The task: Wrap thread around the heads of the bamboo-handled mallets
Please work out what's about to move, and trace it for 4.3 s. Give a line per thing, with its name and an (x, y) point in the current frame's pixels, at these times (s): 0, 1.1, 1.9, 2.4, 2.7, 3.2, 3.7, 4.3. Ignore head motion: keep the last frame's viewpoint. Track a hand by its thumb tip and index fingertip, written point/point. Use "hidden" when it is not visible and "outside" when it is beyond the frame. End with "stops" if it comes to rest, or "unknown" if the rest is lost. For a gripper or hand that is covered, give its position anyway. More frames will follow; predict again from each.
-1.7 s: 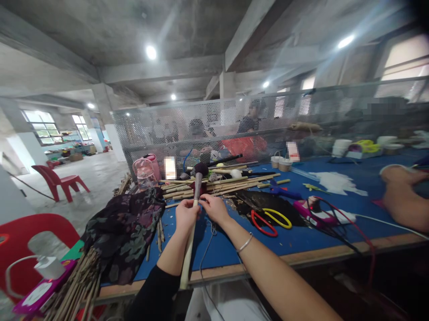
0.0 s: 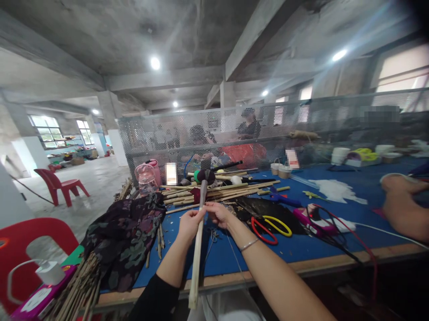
left hand: (206, 210)/(203, 217) (211, 219)/(205, 222) (209, 218)/(209, 221) (208, 216)/(207, 222) (213, 221)/(203, 224) (210, 219)/(205, 223) (210, 218)/(206, 224) (207, 214)/(206, 220)

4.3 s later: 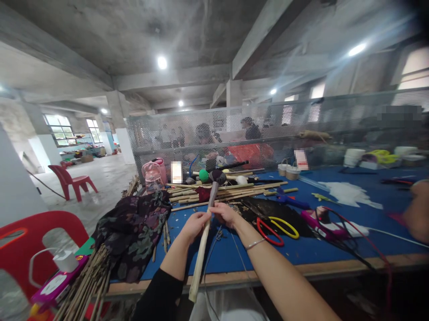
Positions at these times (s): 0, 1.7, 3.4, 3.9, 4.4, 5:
bamboo-handled mallet with dark head: (206, 228) (210, 243) (217, 231) (204, 224) (208, 228) (210, 227)
thin gray thread: (235, 243) (210, 258) (216, 257) (235, 243) stops
left hand: (212, 213)/(211, 219) (192, 192)/(194, 193) (193, 194)/(194, 196) (210, 208)/(207, 216) (216, 216)/(209, 219) (218, 215)/(210, 219)
right hand: (208, 208)/(212, 212) (209, 247)/(216, 251) (208, 217)/(215, 224) (207, 204)/(211, 210) (207, 208)/(211, 213) (208, 209)/(211, 212)

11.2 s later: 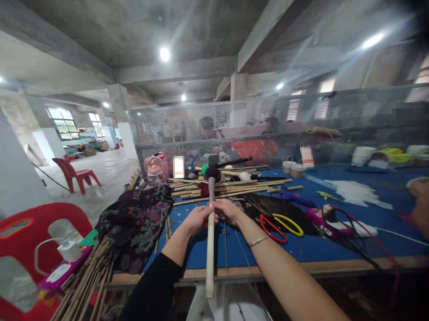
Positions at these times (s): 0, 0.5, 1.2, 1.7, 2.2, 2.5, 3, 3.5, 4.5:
bamboo-handled mallet with dark head: (211, 221) (204, 221) (200, 223) (199, 222) (205, 220) (208, 220) stops
thin gray thread: (239, 239) (238, 240) (228, 240) (228, 240) (227, 241) (226, 238) (228, 239) (231, 238) (232, 239)
left hand: (214, 207)/(215, 213) (214, 204)/(211, 210) (206, 201)/(208, 209) (208, 203)/(205, 210) (209, 199)/(211, 208) (216, 206)/(209, 212) (216, 211)/(211, 213) (214, 204)/(213, 206) (216, 206)/(211, 213)
right hand: (210, 203)/(212, 208) (208, 204)/(209, 208) (208, 200)/(207, 199) (205, 206)/(209, 209) (209, 204)/(208, 206) (209, 202)/(211, 205) (210, 204)/(214, 209) (213, 203)/(210, 202) (211, 202)/(216, 207)

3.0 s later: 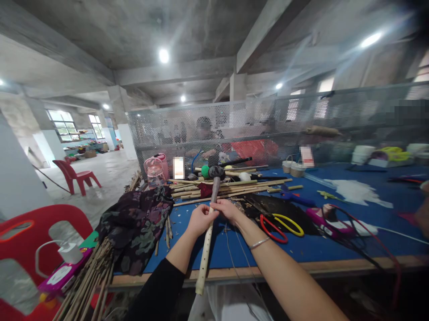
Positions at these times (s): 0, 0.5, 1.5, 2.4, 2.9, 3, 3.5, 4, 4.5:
thin gray thread: (228, 239) (231, 239) (232, 240) (236, 242) (238, 242) stops

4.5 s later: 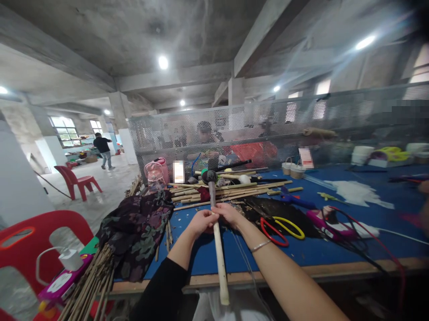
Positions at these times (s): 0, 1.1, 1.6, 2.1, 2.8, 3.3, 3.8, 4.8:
bamboo-handled mallet with dark head: (217, 226) (213, 227) (211, 227) (203, 226) stops
thin gray thread: (241, 247) (242, 246) (242, 246) (239, 247) (244, 259) (243, 259) (243, 259) (239, 248)
left hand: (220, 214)/(215, 219) (219, 213)/(212, 220) (217, 211)/(215, 217) (208, 209)/(211, 214) stops

